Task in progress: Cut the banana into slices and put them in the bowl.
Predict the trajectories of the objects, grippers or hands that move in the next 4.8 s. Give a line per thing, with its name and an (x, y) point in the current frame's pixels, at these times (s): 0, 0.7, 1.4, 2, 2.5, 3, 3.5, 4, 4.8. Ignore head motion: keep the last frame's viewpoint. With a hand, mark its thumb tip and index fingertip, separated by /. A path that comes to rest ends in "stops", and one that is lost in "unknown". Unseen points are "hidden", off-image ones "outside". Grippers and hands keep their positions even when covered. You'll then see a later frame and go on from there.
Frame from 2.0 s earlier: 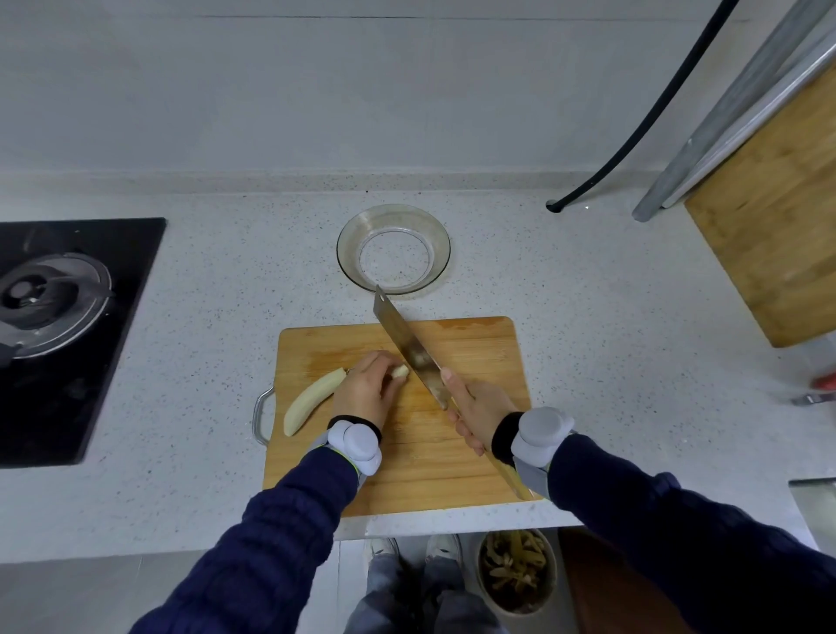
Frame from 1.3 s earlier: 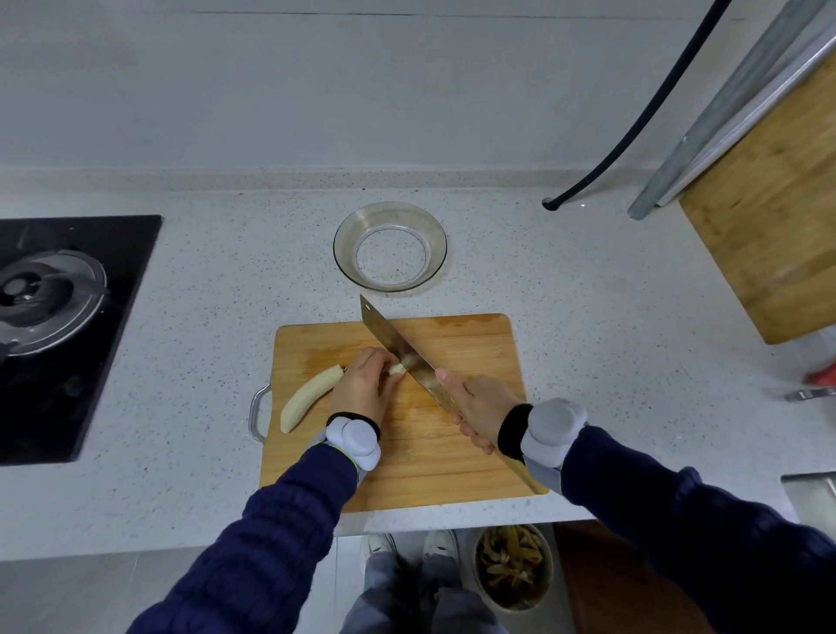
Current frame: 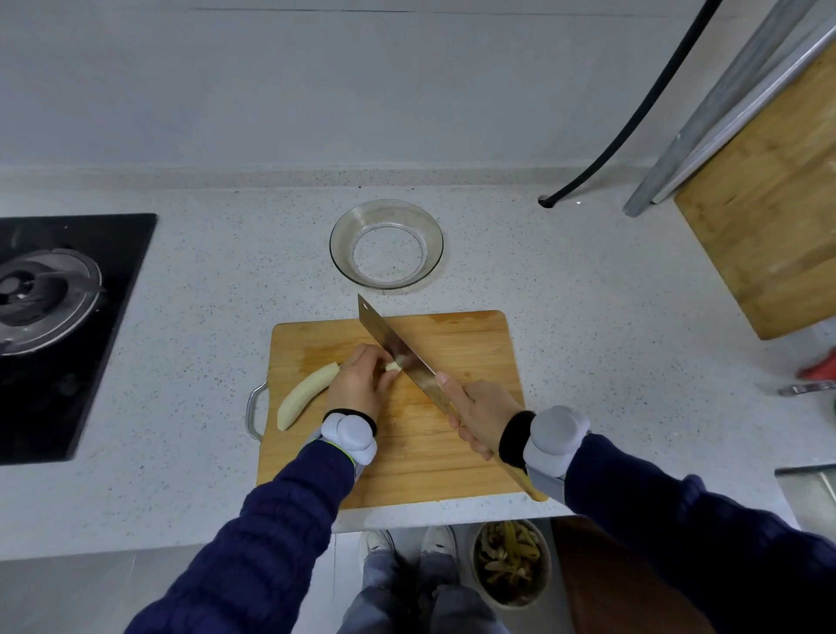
cleaver with wooden handle: (419, 373) (409, 370) (418, 371) (412, 374) (405, 371) (413, 368) (419, 362) (429, 355) (419, 287)
short peeled banana piece: (391, 366) (389, 366) (389, 365) (386, 365) (387, 366) (390, 363) (391, 360) (388, 359) (355, 298)
left hand: (393, 369)/(387, 363) (394, 370)/(388, 363) (389, 367)/(385, 360) (390, 367)/(384, 363) (390, 369)/(384, 364) (391, 369)/(390, 360) (390, 364)/(389, 352) (388, 356)/(388, 350) (349, 291)/(352, 286)
right hand: (435, 370)/(452, 422) (423, 365)/(440, 417) (435, 371)/(446, 423) (426, 371)/(442, 426) (421, 367)/(430, 419) (430, 365)/(438, 419) (436, 363)/(438, 414) (446, 356)/(453, 412) (436, 325)/(475, 341)

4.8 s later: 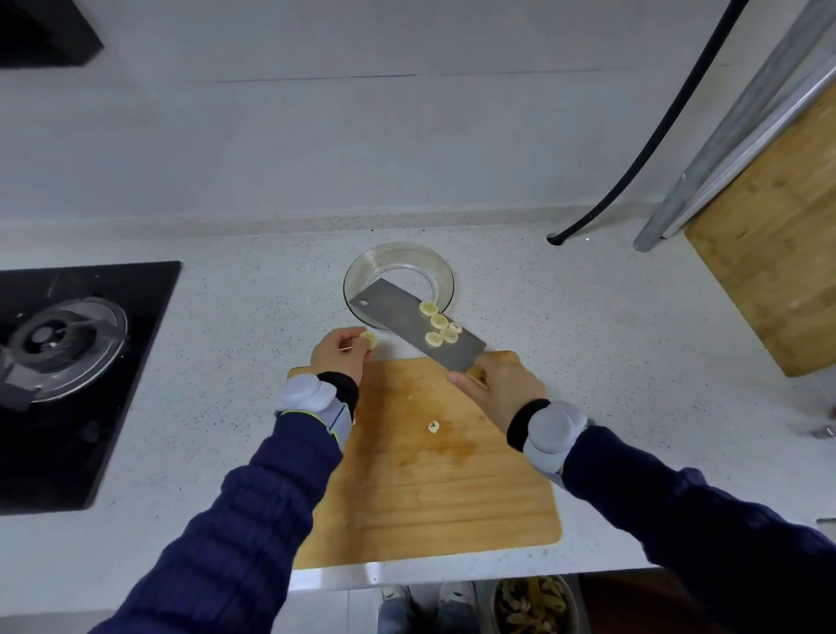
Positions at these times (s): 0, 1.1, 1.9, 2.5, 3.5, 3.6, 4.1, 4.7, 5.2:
cleaver with wooden handle: (431, 332) (409, 286) (409, 300) (412, 320) (426, 418) (438, 409) (437, 408) (431, 410) (430, 413)
long peeled banana: (323, 435) (323, 435) (323, 435) (323, 435) (330, 429) (344, 430) (386, 419) (383, 426) (382, 427)
short peeled banana piece: (368, 340) hidden hidden (389, 316) stops
small bunch of banana slices: (440, 325) (413, 277) (415, 272) (407, 285) stops
left hand: (362, 334)/(365, 330) (410, 286)/(398, 264) (417, 272)/(400, 265) (355, 268)/(347, 263) (353, 423)/(348, 404) (364, 424)/(366, 407) (413, 412)/(405, 394) (401, 421)/(410, 412) (394, 423)/(409, 409)
right hand: (448, 369)/(488, 385) (421, 308)/(446, 303) (419, 318)/(440, 308) (432, 335)/(458, 363) (450, 427)/(460, 472) (462, 419)/(472, 464) (457, 415)/(467, 462) (452, 418)/(461, 465) (449, 419)/(458, 464)

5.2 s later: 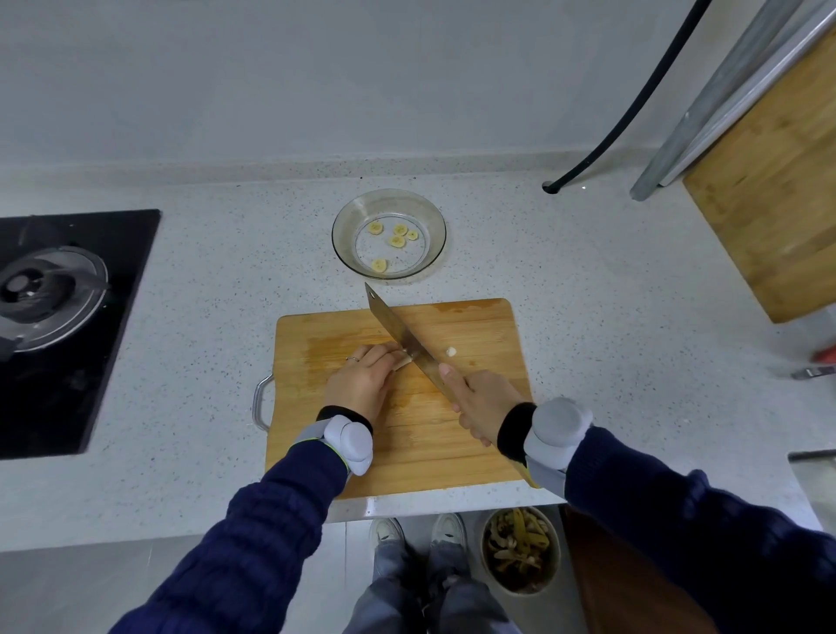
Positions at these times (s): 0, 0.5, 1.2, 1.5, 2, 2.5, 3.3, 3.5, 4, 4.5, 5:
cleaver with wooden handle: (421, 356) (422, 353) (420, 356) (416, 356) (422, 353) (420, 352) (410, 350) (409, 350) (409, 340) (417, 340) (416, 343)
left hand: (386, 370)/(401, 356) (389, 369)/(401, 356) (386, 371)/(399, 356) (384, 376)/(399, 357) (392, 366)/(400, 355) (392, 366)/(397, 357) (386, 376)/(397, 359) (387, 370)/(397, 357) (375, 367)/(395, 341) (390, 350)/(396, 343) (391, 350)/(394, 345)

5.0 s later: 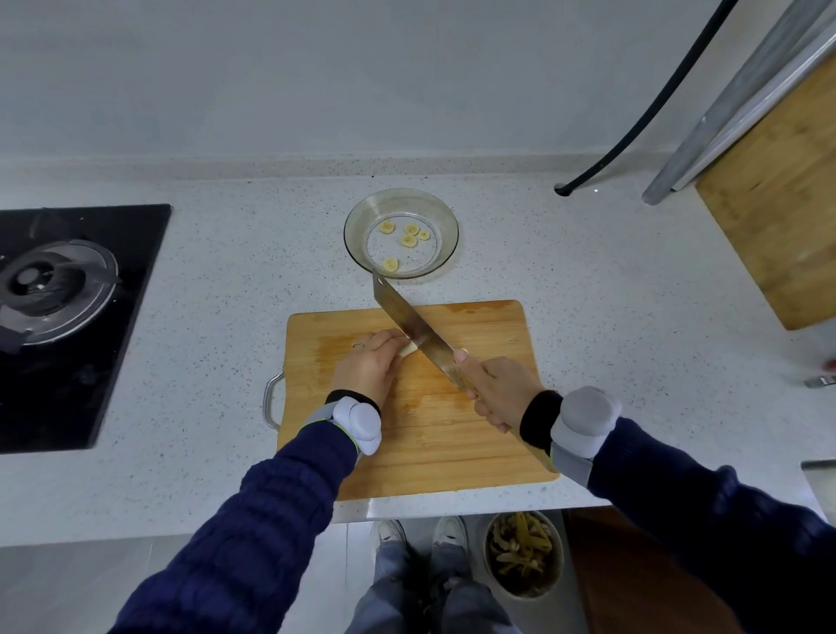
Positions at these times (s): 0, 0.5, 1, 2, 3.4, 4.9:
right hand: (454, 347)/(468, 395) (451, 347)/(465, 394) (450, 355)/(462, 401) (453, 351)/(469, 400) (469, 363)/(487, 410) (462, 383)/(485, 409)

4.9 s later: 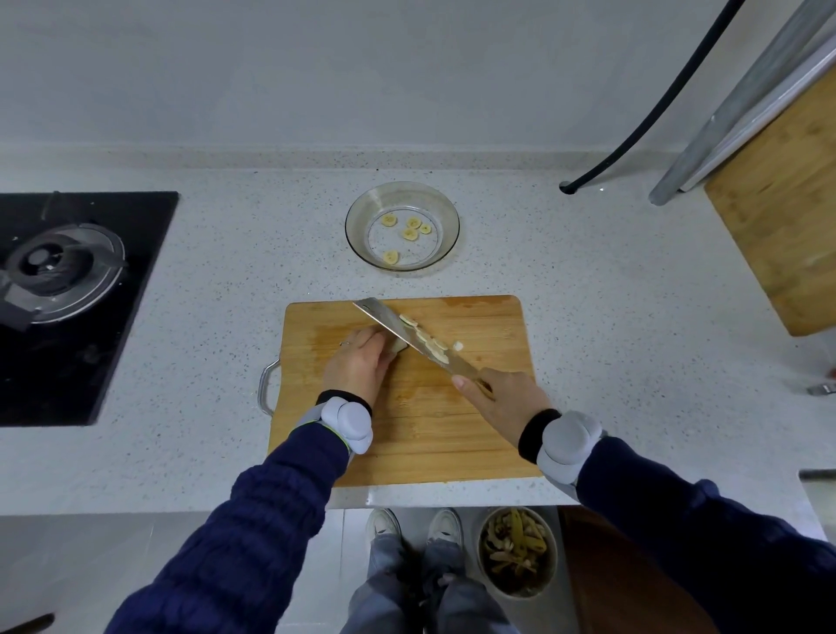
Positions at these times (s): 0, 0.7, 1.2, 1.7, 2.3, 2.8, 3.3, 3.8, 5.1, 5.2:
cleaver with wooden handle: (425, 344) (425, 281) (406, 244) (414, 235) (413, 241) (422, 243) (415, 264) (408, 319) (414, 326) (413, 328)
larger bunch of banana slices: (426, 339) (415, 271) (404, 240) (413, 224) (407, 229) stops
left hand: (395, 350)/(387, 343) (389, 279)/(360, 264) (405, 247)/(377, 217) (413, 216)/(391, 201) (415, 214)/(408, 207) (381, 203)/(385, 197) (371, 268)/(371, 267) (390, 346)/(392, 340) stops
right hand: (453, 375)/(476, 402) (447, 315)/(470, 313) (428, 265)/(449, 259) (431, 255)/(452, 250) (429, 260)/(445, 248) (437, 261)/(460, 270) (436, 267)/(451, 313) (433, 317)/(441, 370) (438, 329)/(453, 376) (438, 331)/(453, 377)

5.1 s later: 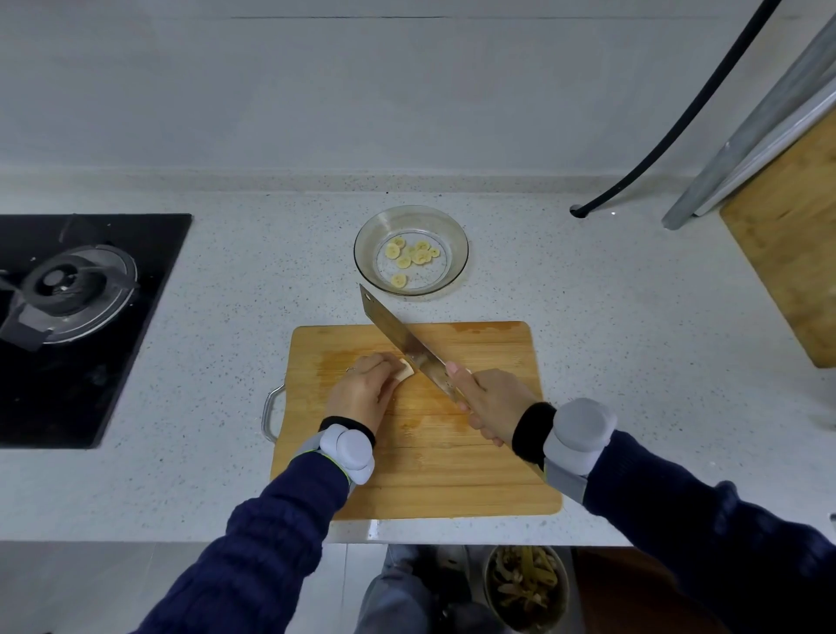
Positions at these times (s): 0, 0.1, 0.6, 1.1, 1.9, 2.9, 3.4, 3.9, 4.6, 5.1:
cleaver with wooden handle: (421, 356) (420, 358) (419, 367) (425, 362) (418, 367) (421, 369) (415, 371) (424, 366) (423, 374) (430, 373)
right hand: (445, 359)/(461, 408) (445, 361)/(461, 410) (442, 368)/(462, 418) (450, 370)/(460, 418) (444, 371)/(464, 420) (448, 374)/(467, 426) (438, 375)/(459, 421) (453, 374)/(466, 423) stops

